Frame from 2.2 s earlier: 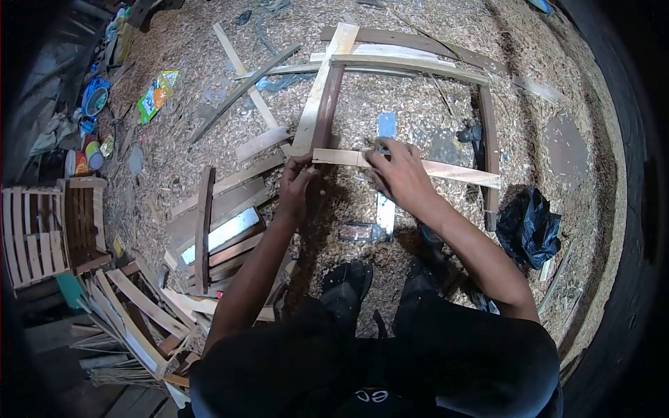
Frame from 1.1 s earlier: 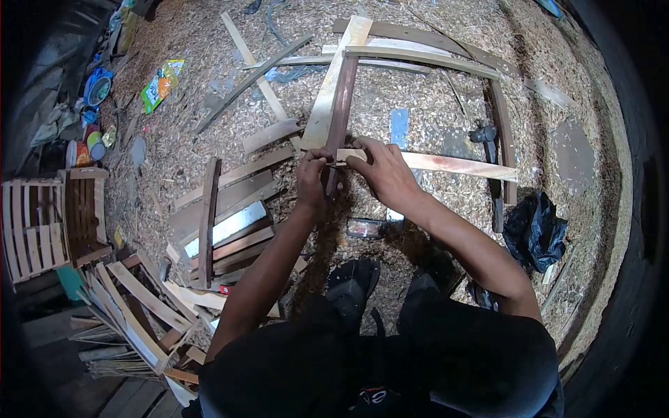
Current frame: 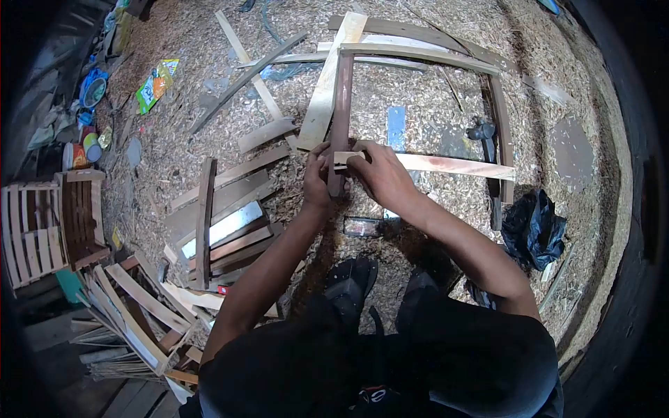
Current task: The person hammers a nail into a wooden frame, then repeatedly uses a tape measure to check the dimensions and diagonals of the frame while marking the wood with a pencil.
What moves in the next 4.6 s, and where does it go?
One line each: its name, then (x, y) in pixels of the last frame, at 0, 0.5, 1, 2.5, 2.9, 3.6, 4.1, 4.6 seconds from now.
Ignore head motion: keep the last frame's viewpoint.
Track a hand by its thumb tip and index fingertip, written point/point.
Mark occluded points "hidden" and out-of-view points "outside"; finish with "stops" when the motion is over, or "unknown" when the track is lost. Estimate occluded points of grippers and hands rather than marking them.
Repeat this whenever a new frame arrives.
left hand: (320, 155)/(330, 142) (323, 150)/(333, 135) (328, 153)/(338, 135) (342, 184)/(338, 154) (356, 192)/(339, 151) (347, 190)/(339, 157) (340, 182)/(339, 160) (341, 181)/(338, 163)

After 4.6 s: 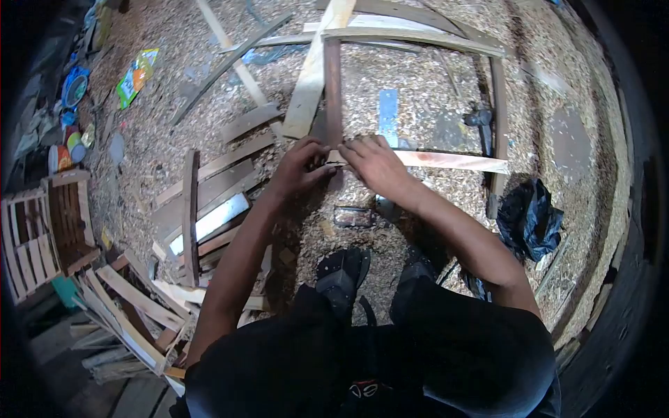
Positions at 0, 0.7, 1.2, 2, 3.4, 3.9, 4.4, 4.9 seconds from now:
blue tape measure with yellow blade: (429, 223) (429, 223) (426, 218) (499, 168) (517, 185) (515, 186) (516, 186) (541, 160)
left hand: (330, 170)/(326, 150) (369, 162)/(374, 142) (414, 225)/(427, 206) (314, 15)/(309, 28) (323, 27)/(320, 34) (322, 27)/(320, 33) (324, 26)/(318, 37) (307, 28)/(305, 39)
right hand: (354, 166)/(344, 148) (489, 206)/(492, 209) (426, 231)/(435, 206) (500, 165)/(496, 154) (518, 181)/(518, 177) (518, 183)/(517, 179) (517, 184)/(516, 179) (538, 158)/(540, 150)

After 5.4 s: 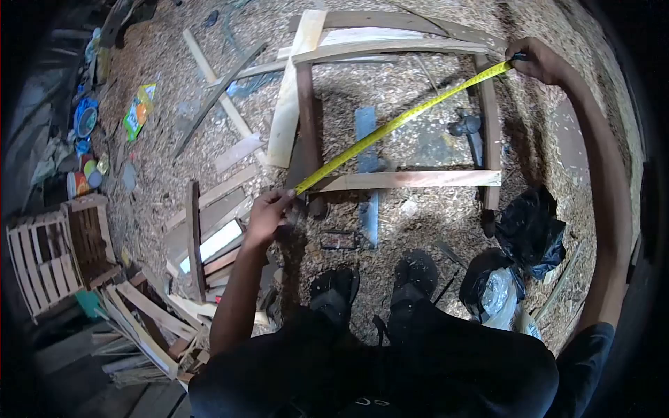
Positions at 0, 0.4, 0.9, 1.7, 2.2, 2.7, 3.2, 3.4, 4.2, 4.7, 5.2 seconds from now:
blue tape measure with yellow blade: (517, 60) (510, 37) (508, 37) (503, 28) (503, 29) (545, 69) (539, 199) (539, 204) (525, 205) (524, 204) (554, 135)
left hand: (291, 191)/(293, 202) (302, 186)/(305, 195) (307, 186)/(308, 196) (304, 186)/(304, 195) (302, 187)/(304, 194) (238, 142)/(242, 151) (288, 51)/(287, 60) (294, 55)/(292, 65) (291, 52)/(290, 60) (291, 51)/(293, 52) (279, 174)/(281, 176)
right hand: (515, 61)/(510, 52) (511, 39)/(508, 33) (508, 42)/(506, 40) (500, 35)/(493, 32) (499, 37)/(489, 32) (537, 74)/(535, 72) (531, 195)/(531, 188) (532, 203)/(532, 195) (517, 201)/(518, 197) (517, 201)/(517, 195) (548, 132)/(547, 125)

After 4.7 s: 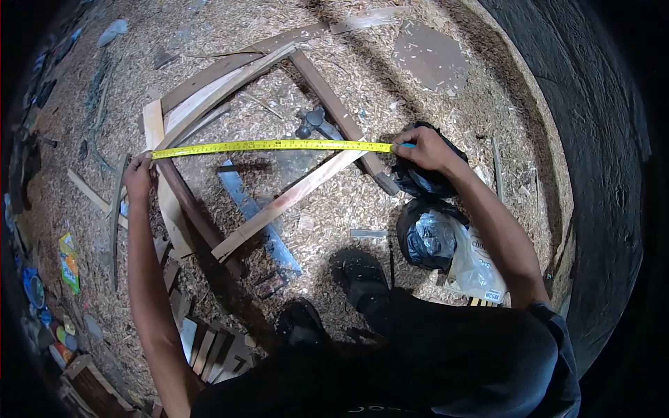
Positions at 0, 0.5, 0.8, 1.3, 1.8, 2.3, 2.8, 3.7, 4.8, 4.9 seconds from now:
blue tape measure with yellow blade: (405, 148) (377, 74) (327, 37) (298, 9) (290, 18) (294, 20) (297, 22) (299, 23) (313, 18) (332, 31)
left hand: (148, 152)/(151, 151) (190, 260)/(195, 261) (215, 272)/(219, 270) (216, 263)/(220, 263) (218, 265)/(221, 265) (218, 265)/(221, 264) (217, 265)/(221, 263) (216, 263)/(222, 264) (166, 252)/(174, 256) (133, 236)/(141, 240)
right hand: (396, 150)/(394, 146) (384, 74)/(381, 68) (348, 32)/(344, 31) (313, 9)/(313, 7) (299, 24)/(297, 24) (301, 27)/(296, 27) (301, 28)/(291, 28) (304, 26)/(294, 26) (310, 26)/(308, 21) (328, 39)/(331, 35)

